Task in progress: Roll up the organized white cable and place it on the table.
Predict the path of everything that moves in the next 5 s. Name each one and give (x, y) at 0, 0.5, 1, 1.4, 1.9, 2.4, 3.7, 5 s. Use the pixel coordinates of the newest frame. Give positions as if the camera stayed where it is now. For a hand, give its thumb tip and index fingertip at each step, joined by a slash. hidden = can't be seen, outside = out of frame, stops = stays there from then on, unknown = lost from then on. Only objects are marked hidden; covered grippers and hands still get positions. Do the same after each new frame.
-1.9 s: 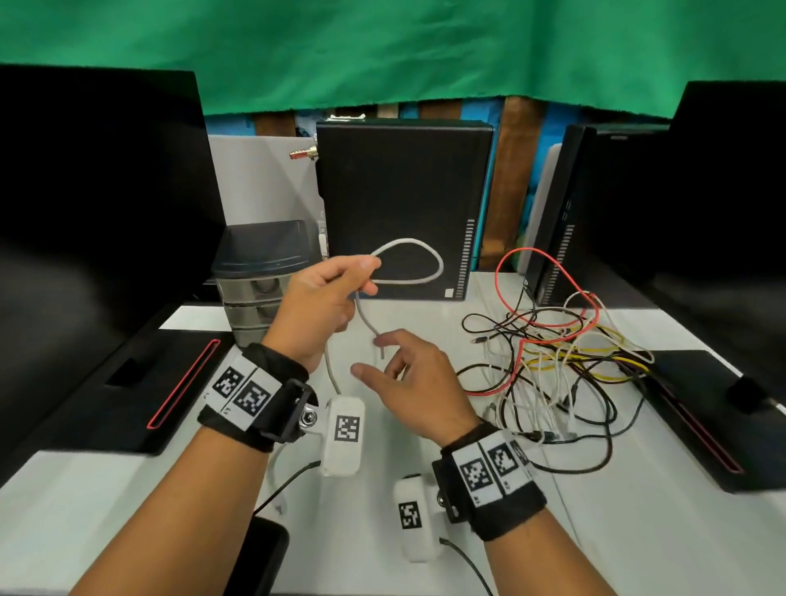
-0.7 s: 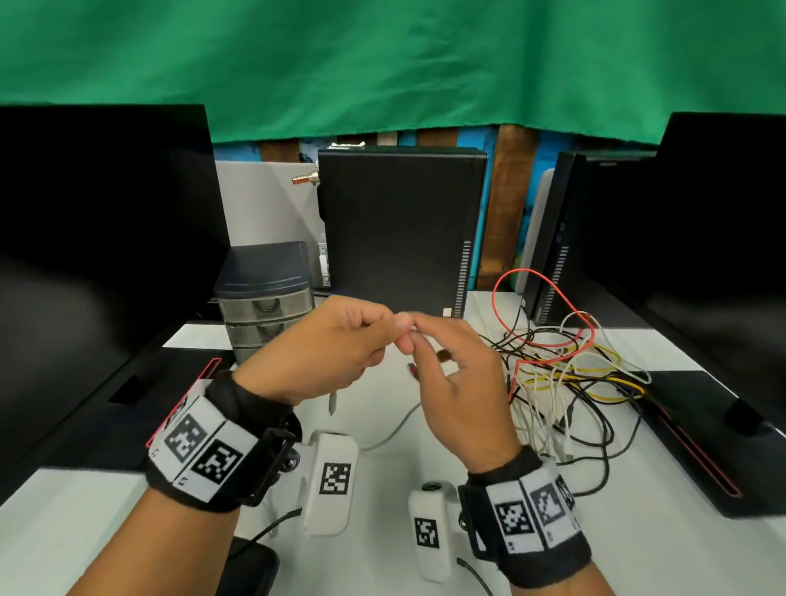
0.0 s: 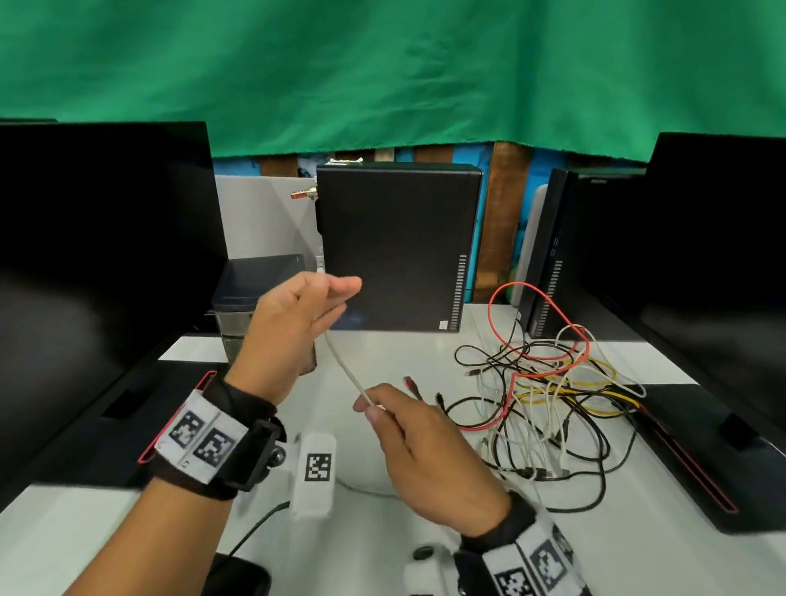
white cable: (344, 365) (413, 326) (361, 338) (418, 278) (317, 339) (361, 315) (331, 331) (370, 329)
left hand: (321, 277)/(352, 289) (400, 294)/(447, 303) (315, 270)/(336, 291) (383, 309)/(400, 362) (306, 273)/(330, 304) (350, 305)/(390, 313) (320, 267)/(356, 286) (342, 277)/(379, 316)
right hand: (372, 404)/(353, 409) (440, 338)/(419, 347) (439, 370)/(435, 389) (478, 187)/(472, 192) (355, 401)/(353, 424) (387, 284)/(376, 295) (358, 397)/(360, 420) (386, 313)/(364, 304)

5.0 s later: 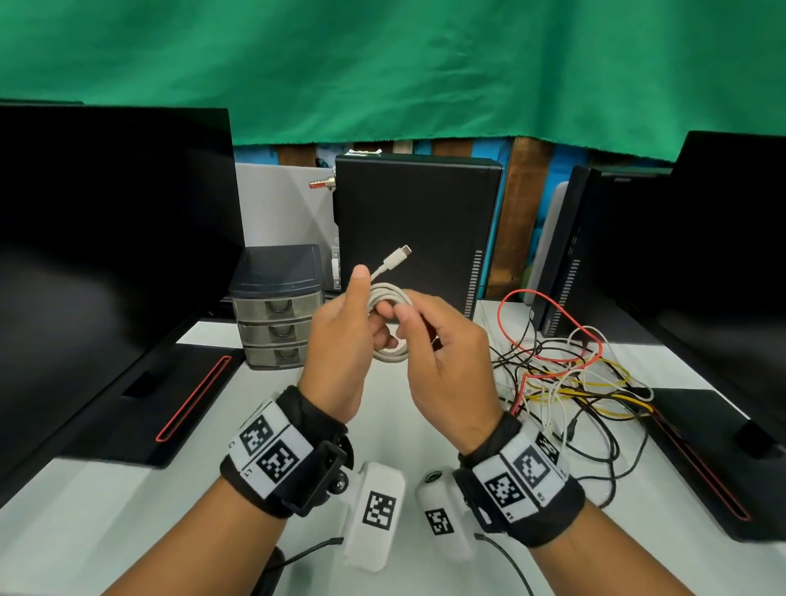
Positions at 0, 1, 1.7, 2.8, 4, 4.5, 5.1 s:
white cable: (389, 320) (397, 334) (414, 340) (414, 350) (413, 362) (413, 337) (391, 349)
left hand: (363, 267)/(399, 307) (383, 318)/(396, 333) (405, 301)/(433, 316) (413, 318)/(429, 327) (414, 353)/(420, 351) (395, 302)/(424, 316) (386, 319)/(404, 317)
right hand: (406, 304)/(384, 295) (423, 307)/(405, 298) (441, 321)/(428, 297) (425, 337)/(440, 340) (440, 343)/(452, 345) (430, 324)/(430, 316) (408, 337)/(411, 316)

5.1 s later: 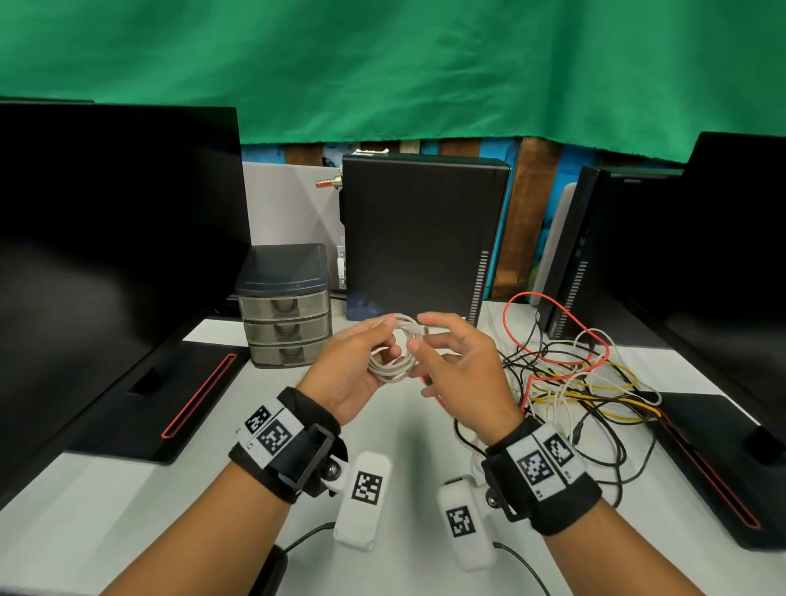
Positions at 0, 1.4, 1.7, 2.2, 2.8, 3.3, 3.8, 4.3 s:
white cable: (395, 349) (409, 354) (401, 346) (414, 364) (439, 352) (435, 341) (432, 347) (386, 367)
left hand: (391, 320)/(409, 317) (394, 325)/(405, 326) (384, 313)/(398, 312) (406, 330)/(415, 333) (413, 331)/(437, 329) (406, 320)/(438, 334) (417, 332)/(422, 315) (375, 350)/(364, 348)
right hand: (413, 338)/(416, 316) (427, 332)/(404, 325) (431, 346)/(420, 330) (416, 338)/(412, 336) (444, 322)/(442, 316) (445, 314)/(443, 304) (447, 325)/(441, 316) (405, 369)/(396, 373)

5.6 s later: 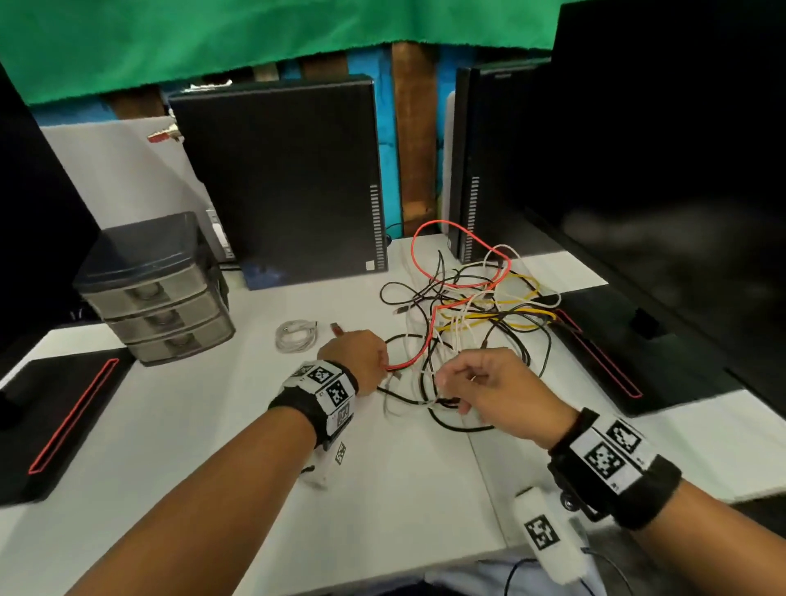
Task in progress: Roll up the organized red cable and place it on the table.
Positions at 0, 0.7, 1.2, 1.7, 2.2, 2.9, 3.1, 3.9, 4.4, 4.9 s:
red cable: (448, 289) (443, 287) (399, 269) (436, 324) (385, 312) (408, 337) (442, 328) (444, 340) (376, 272) (362, 277)
left hand: (381, 366)/(389, 368) (434, 306)/(452, 312) (335, 231)/(362, 254) (423, 310)/(439, 355) (375, 272)/(403, 256) (387, 302)/(404, 297) (419, 328)/(442, 373) (425, 325)/(431, 382) (334, 242)/(396, 232) (381, 303)/(388, 290)
right hand: (440, 379)/(436, 385) (449, 314)/(448, 278) (443, 335)/(428, 335) (449, 311)/(436, 322) (408, 374)/(393, 377) (452, 352)/(455, 371) (473, 300)/(469, 312) (447, 323)/(442, 336) (416, 347)/(390, 333) (447, 334)/(452, 346)

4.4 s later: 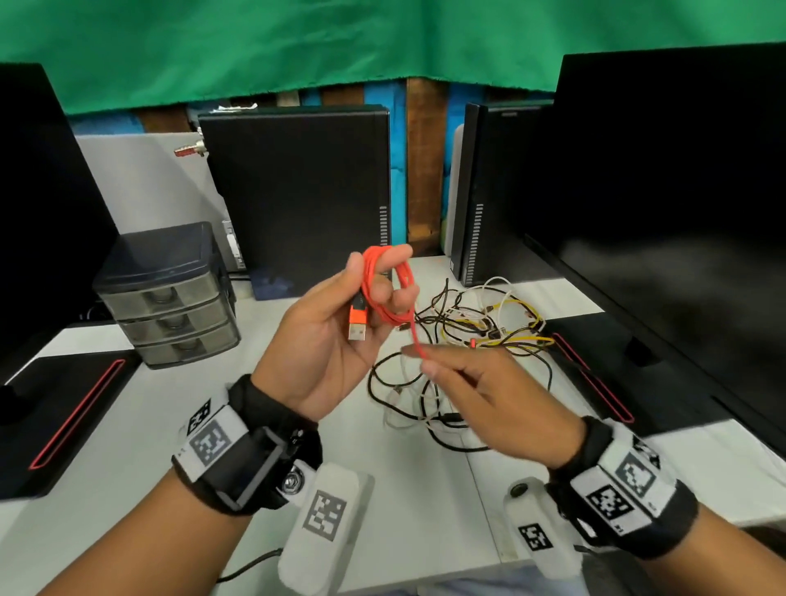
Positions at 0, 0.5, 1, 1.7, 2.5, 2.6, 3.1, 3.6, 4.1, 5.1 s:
red cable: (387, 289) (371, 293) (420, 362) (409, 372) (427, 383) (440, 386) (433, 343) (459, 348) (448, 339) (429, 347)
left hand: (356, 259)/(412, 252) (391, 318)/(398, 305) (410, 345)/(386, 390) (413, 324)/(437, 369) (437, 321)/(435, 414) (429, 312)/(457, 408) (402, 302)/(429, 344) (450, 330)/(465, 338) (423, 322)/(449, 328) (441, 351)/(433, 348)
right hand: (423, 360)/(398, 346) (452, 349)/(456, 362) (497, 306)/(498, 274) (445, 343)/(425, 332) (436, 355)/(439, 365) (444, 333)/(438, 346) (453, 326)/(438, 310) (481, 316)/(464, 300) (466, 320)/(439, 280) (449, 330)/(453, 346)

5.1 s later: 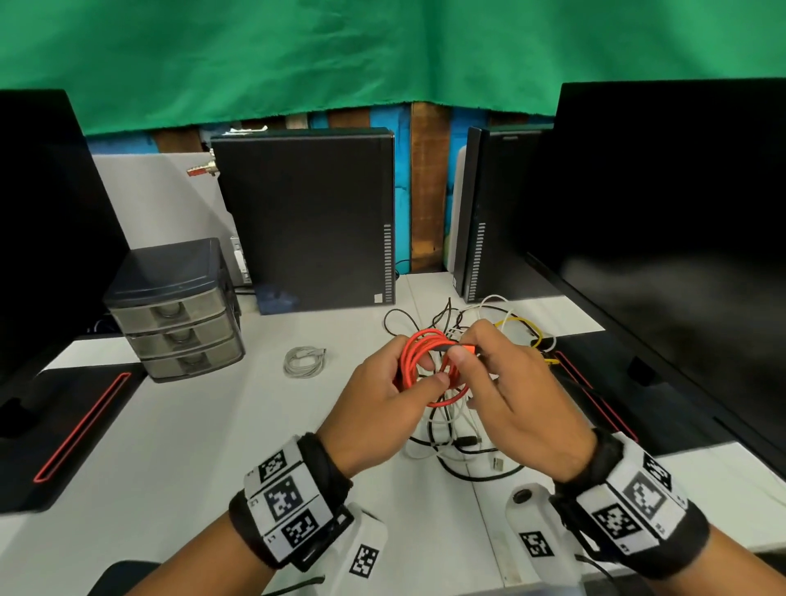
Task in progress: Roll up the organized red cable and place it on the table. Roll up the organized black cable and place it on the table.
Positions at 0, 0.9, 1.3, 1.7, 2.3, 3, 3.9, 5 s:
red cable: (434, 366) (399, 370) (325, 388) (275, 400) stops
black cable: (442, 412) (442, 412) (442, 412) (442, 412) (421, 388) (459, 382) (393, 398) (448, 364)
left hand: (445, 370)/(438, 366) (396, 375)/(395, 384) (327, 387)/(319, 381) (274, 370)/(263, 361) (392, 399)/(405, 402) (458, 357)/(455, 374) (382, 307)/(405, 325) (433, 351)/(455, 387)
right hand: (454, 350)/(457, 365) (408, 351)/(396, 334) (342, 379)/(348, 382) (303, 382)/(321, 376) (449, 414)/(446, 423) (460, 361)/(436, 344) (417, 416)/(419, 437) (492, 331)/(476, 322)

